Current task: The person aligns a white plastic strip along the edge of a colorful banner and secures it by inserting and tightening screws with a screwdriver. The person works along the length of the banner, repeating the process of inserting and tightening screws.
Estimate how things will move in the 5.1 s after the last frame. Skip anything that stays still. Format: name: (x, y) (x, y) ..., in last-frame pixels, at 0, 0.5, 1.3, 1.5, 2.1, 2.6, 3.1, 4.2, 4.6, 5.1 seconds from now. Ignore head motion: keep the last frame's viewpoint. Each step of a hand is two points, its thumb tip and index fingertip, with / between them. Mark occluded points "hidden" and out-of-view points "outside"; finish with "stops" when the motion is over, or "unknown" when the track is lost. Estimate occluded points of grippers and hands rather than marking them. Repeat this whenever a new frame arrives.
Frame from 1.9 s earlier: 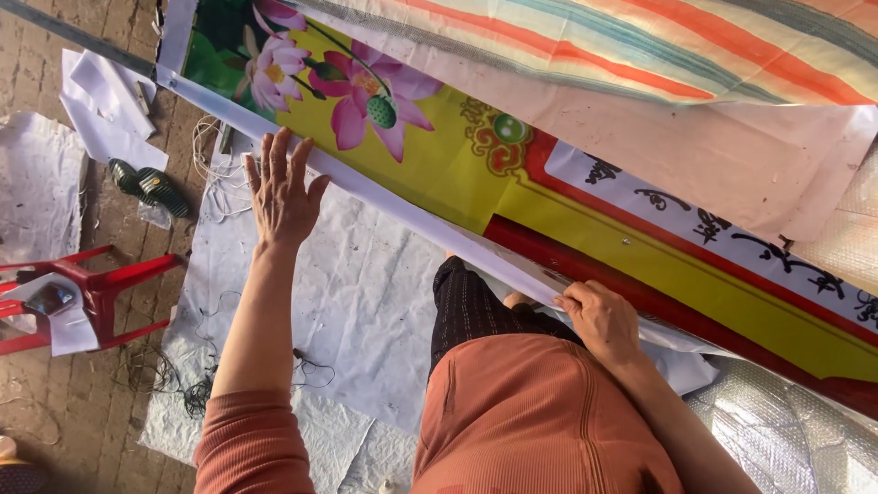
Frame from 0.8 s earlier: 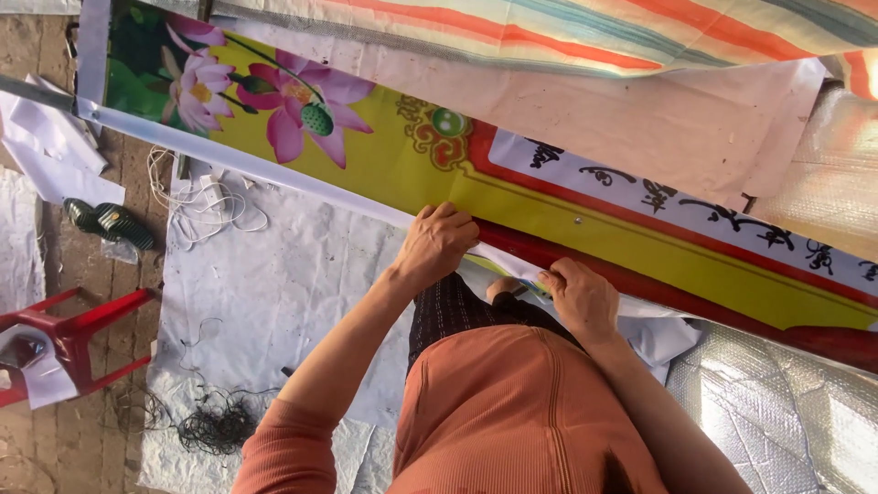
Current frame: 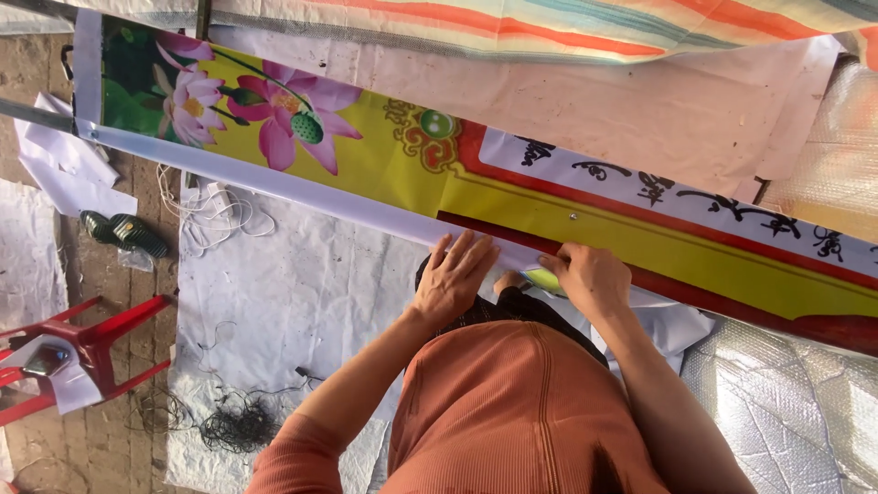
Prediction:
small metal screw: (573, 215) (573, 215) (573, 215) (563, 221) (529, 263) (530, 255) (529, 252) (507, 254) stops
right hand: (541, 258)/(560, 263) (541, 259)/(560, 265) (586, 232)/(590, 213) (565, 222)/(572, 213) (535, 269)/(539, 254) (534, 255)/(537, 254) (531, 253)/(537, 255) (518, 256)/(517, 252) (510, 251)/(511, 248) (509, 253)/(511, 252)

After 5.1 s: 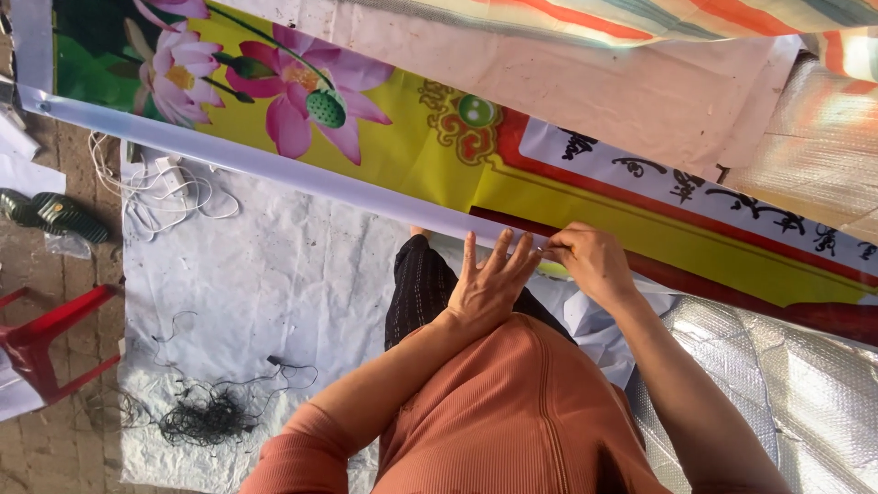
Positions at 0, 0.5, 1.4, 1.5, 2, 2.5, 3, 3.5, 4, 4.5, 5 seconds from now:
small metal screw: (600, 219) (600, 219) (600, 219) (600, 219) (600, 219) (600, 219) (600, 219) (600, 219) (575, 225) (543, 249) (539, 252)
right hand: (544, 251)/(545, 250) (541, 252)/(547, 250) (538, 251)/(543, 249) (538, 250)/(545, 249) (535, 252)/(540, 250) (568, 247)/(578, 232) (551, 258)/(550, 280) (549, 242)/(562, 248) (574, 223)/(577, 220) (540, 255)/(540, 250) (538, 255)/(541, 248)

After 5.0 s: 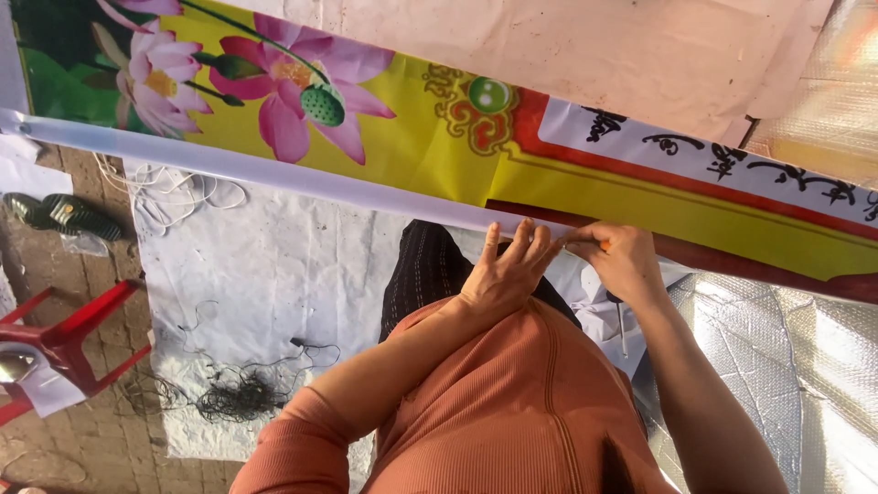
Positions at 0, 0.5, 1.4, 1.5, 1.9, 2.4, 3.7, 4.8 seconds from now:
blue and orange screwdriver: (619, 313) (633, 321) (623, 325) (622, 329) (617, 325) (613, 320) (602, 322) (607, 301)
left hand: (534, 259)/(556, 237) (535, 259)/(555, 236) (534, 260)/(556, 236) (533, 261)/(557, 237) (536, 261)/(558, 238) (537, 259)/(560, 233) (533, 262)/(560, 236) (568, 242)/(564, 244)
right hand: (560, 244)/(563, 236) (568, 242)/(567, 234) (559, 242)/(563, 239) (560, 242)/(563, 240) (562, 239)/(565, 240) (557, 238)/(561, 238) (557, 236)/(562, 239) (566, 241)/(586, 220)

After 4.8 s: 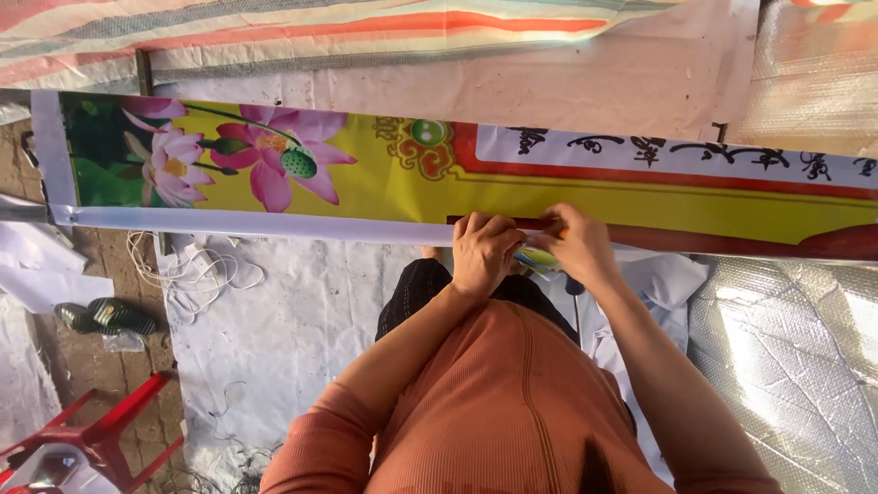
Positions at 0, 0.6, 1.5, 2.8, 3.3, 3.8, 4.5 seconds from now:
blue and orange screwdriver: (575, 288) (612, 265) (609, 269) (606, 266) (605, 273) (619, 274) (586, 263)
right hand: (524, 239)/(541, 220) (696, 263)/(687, 258) (701, 269)/(695, 264) (604, 301)/(631, 254) (648, 318)/(632, 302) (623, 307)/(669, 276) (636, 284)/(620, 291)

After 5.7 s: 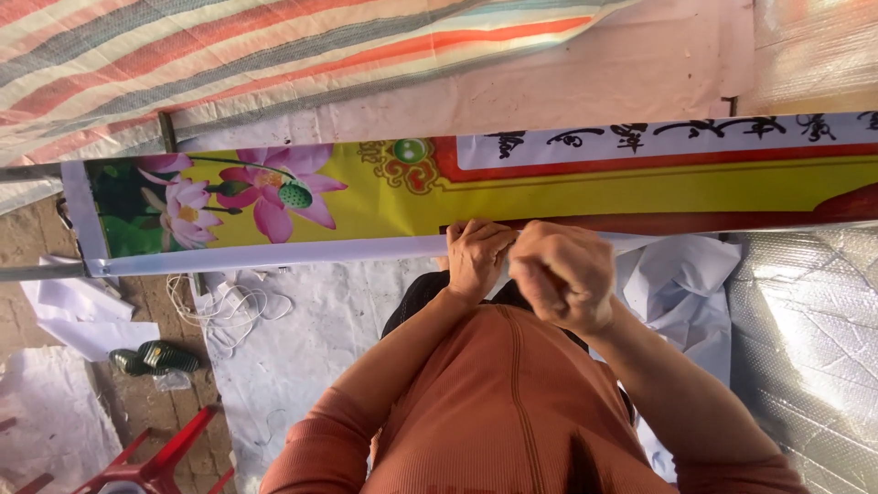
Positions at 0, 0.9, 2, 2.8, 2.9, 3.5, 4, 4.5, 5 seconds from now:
white plastic strip: (346, 250) (338, 248) (373, 240) (362, 246) (362, 245) (369, 233) (359, 243) (358, 242) (366, 234)
blue and orange screwdriver: hidden (483, 259) (490, 271) (668, 298) (633, 289) (615, 267) (609, 252) (609, 250) (614, 262)
left hand: (514, 237)/(518, 238) (510, 235)/(511, 244) (520, 232)/(520, 237) (516, 231)/(517, 234) (514, 230)/(515, 230) (512, 231)/(512, 228) (497, 233)/(499, 226) (510, 224)/(513, 219) (511, 224)/(519, 216)
right hand: (514, 262)/(514, 277) (413, 333)/(451, 338) (396, 319)/(431, 333) (560, 254)/(562, 228) (536, 251)/(542, 221) (519, 235)/(533, 222) (544, 236)/(540, 260) (541, 234)/(537, 252) (531, 236)/(533, 240)

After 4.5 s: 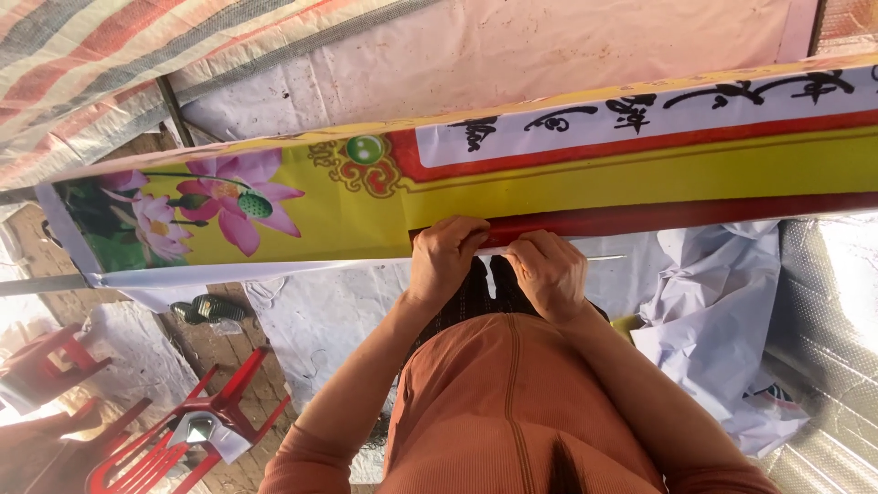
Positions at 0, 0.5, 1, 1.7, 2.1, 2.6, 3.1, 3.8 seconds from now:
white plastic strip: (316, 266) (319, 262) (321, 258) (327, 257) (333, 259) stops
blue and orange screwdriver: (598, 258) (603, 272) (608, 277) (608, 282) (608, 280) (606, 275) (606, 273) (614, 274)
left hand: (483, 231)/(486, 227) (479, 239)/(486, 231) (481, 247)/(483, 246) (493, 246)/(491, 247) (492, 249)/(492, 244) (483, 243)/(486, 237) stops
right hand: (521, 238)/(516, 259) (510, 240)/(512, 246) (508, 234)/(512, 233) (507, 231)/(510, 234) (507, 233)/(511, 237) (507, 234)/(512, 238) (511, 234)/(511, 236) (511, 235)/(519, 239)

